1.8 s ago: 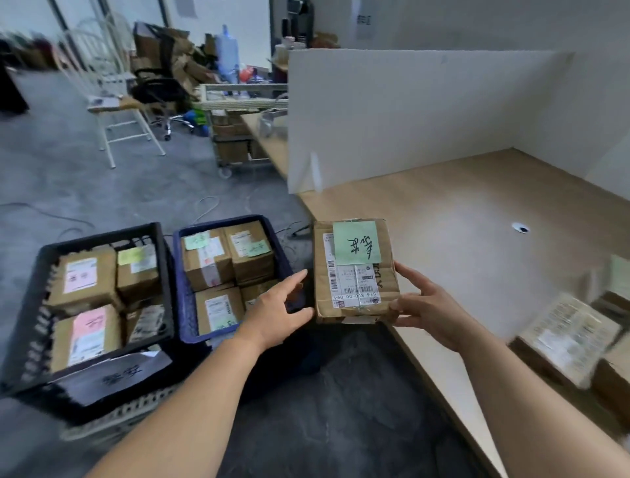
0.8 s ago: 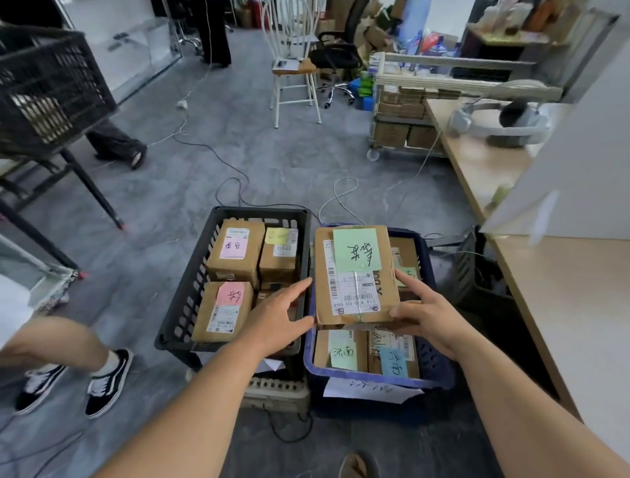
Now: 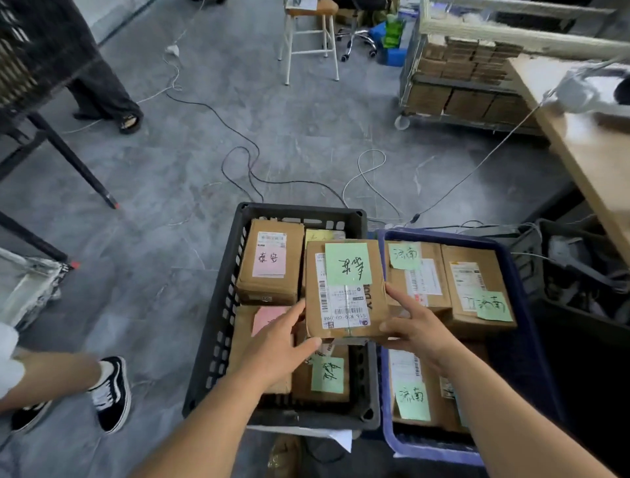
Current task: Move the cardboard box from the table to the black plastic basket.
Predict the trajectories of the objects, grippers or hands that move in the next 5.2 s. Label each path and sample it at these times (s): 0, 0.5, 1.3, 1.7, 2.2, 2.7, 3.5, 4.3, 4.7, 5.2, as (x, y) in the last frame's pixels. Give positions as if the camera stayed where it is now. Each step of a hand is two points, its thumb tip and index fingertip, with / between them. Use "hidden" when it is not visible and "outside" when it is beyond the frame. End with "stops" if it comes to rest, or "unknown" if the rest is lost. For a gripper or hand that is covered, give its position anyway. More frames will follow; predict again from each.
brown cardboard box with green note and white label: (345, 289) (331, 253) (327, 252) (327, 252) (327, 252) (327, 252) hidden hidden hidden hidden
left hand: (321, 337)/(307, 291) (312, 279)/(299, 252) (319, 268)/(311, 246) (374, 289)/(369, 260) (599, 439)/(562, 376) outside unknown
right hand: (379, 330)/(379, 285) (352, 275)/(359, 249) (362, 269)/(361, 264) (412, 299)/(413, 287) outside unknown

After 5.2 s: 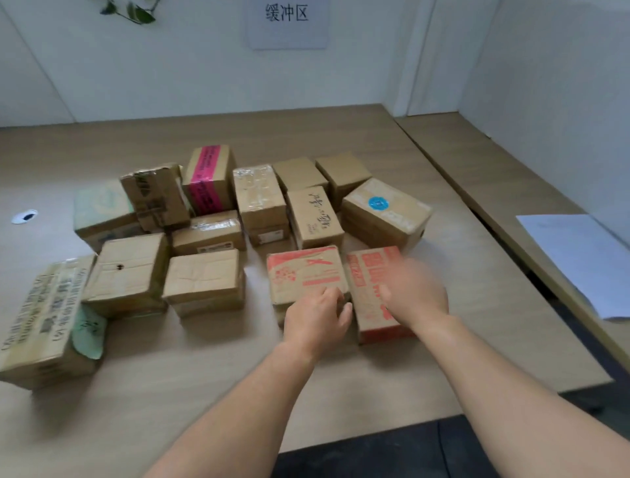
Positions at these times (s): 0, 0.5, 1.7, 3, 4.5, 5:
cardboard box with large red lettering and green note: (374, 294) (390, 297) (383, 360) (126, 330) hidden hidden
left hand: (350, 299)/(340, 296) (369, 313)/(358, 297) (353, 379)/(348, 327) (66, 423)/(34, 375) unknown
right hand: (382, 280)/(392, 265) (404, 314)/(422, 287) (416, 409)/(423, 336) (190, 358)/(163, 291) unknown

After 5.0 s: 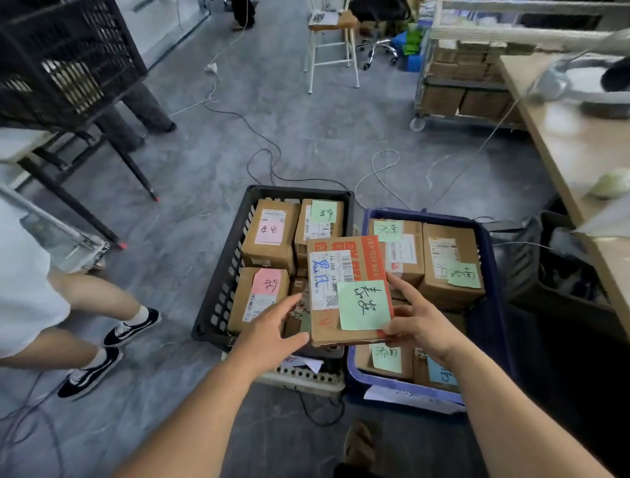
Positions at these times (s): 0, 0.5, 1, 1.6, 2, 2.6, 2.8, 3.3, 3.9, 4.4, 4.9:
cardboard box with large red lettering and green note: (348, 289) (316, 282) (302, 289) (308, 285) (310, 281) (310, 281) (310, 281) (310, 281) hidden hidden hidden
left hand: (306, 334)/(300, 290) (279, 314)/(275, 283) (282, 302)/(282, 283) (285, 298)/(289, 279) (294, 289)/(296, 273) (379, 297)/(384, 273) (476, 330)/(481, 294) outside unknown
right hand: (384, 330)/(383, 275) (342, 314)/(342, 272) (315, 309)/(330, 278) (318, 306)/(327, 291) (319, 291)/(323, 281) (428, 333)/(442, 331) (549, 404)/(573, 399) unknown

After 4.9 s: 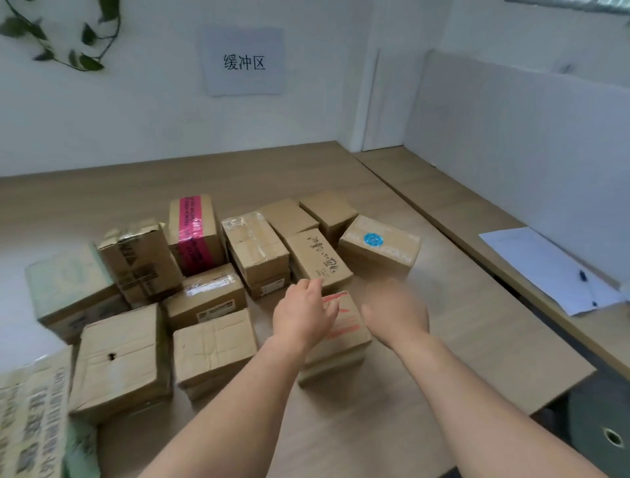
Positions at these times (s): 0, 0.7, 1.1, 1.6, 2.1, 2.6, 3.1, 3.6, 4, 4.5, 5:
cardboard box with round blue sticker and yellow note: (379, 249) (376, 249) (379, 264) (392, 229) (412, 270) (393, 235) (356, 255) (204, 436) outside hidden hidden
left hand: (337, 293)/(321, 267) (386, 246)/(362, 237) (377, 254)/(367, 252) (392, 198)/(377, 217) (409, 240)/(408, 255) (400, 263)/(381, 229) (355, 303)/(319, 275) outside unknown
right hand: (364, 294)/(368, 281) (403, 239)/(406, 219) (396, 242)/(393, 248) (429, 222)/(411, 218) (435, 243)/(425, 251) (448, 254)/(418, 229) (424, 276)/(382, 243) (311, 468)/(238, 408) outside unknown

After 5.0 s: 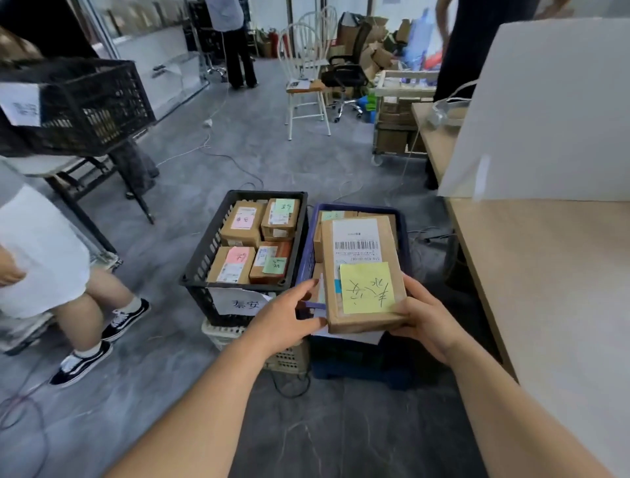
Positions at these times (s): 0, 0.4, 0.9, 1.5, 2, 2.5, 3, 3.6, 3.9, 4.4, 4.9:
cardboard box with round blue sticker and yellow note: (362, 273) (312, 253) (252, 219) (232, 229) (236, 258) (239, 225) (242, 194) (243, 196) (245, 197) (234, 202) (234, 202)
left hand: (327, 320)/(317, 275) (283, 291)/(272, 255) (224, 241)/(227, 218) (216, 223)/(212, 208) (210, 258)/(209, 259) (215, 232)/(215, 225) (225, 204)/(219, 194) (221, 200)/(211, 192) (225, 201)/(212, 188) (219, 209)/(218, 208) (216, 204)/(209, 201)
right hand: (393, 307)/(386, 271) (335, 274)/(332, 250) (267, 233)/(272, 222) (249, 233)/(250, 227) (253, 253)/(269, 245) (256, 228)/(268, 221) (255, 195)/(263, 192) (264, 196)/(268, 190) (261, 193)/(274, 196) (241, 210)/(247, 195) (251, 208)/(256, 202)

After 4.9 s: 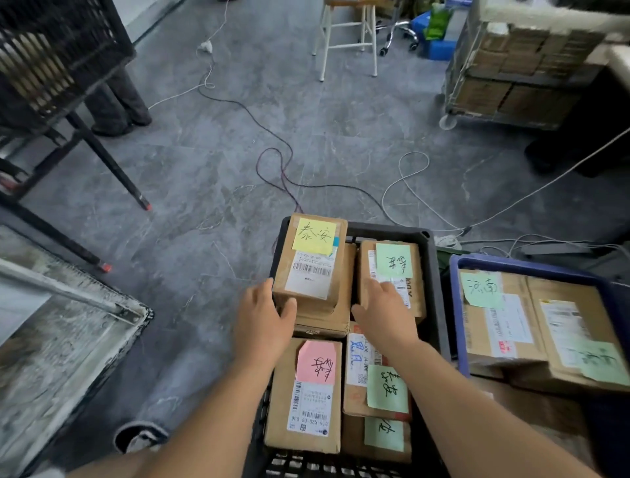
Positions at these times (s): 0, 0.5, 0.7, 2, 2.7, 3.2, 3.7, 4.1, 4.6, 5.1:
left hand: (289, 295)/(269, 275) (439, 396)/(421, 349) outside/(542, 423) unknown
right hand: (361, 302)/(364, 276) (518, 434)/(512, 401) outside unknown

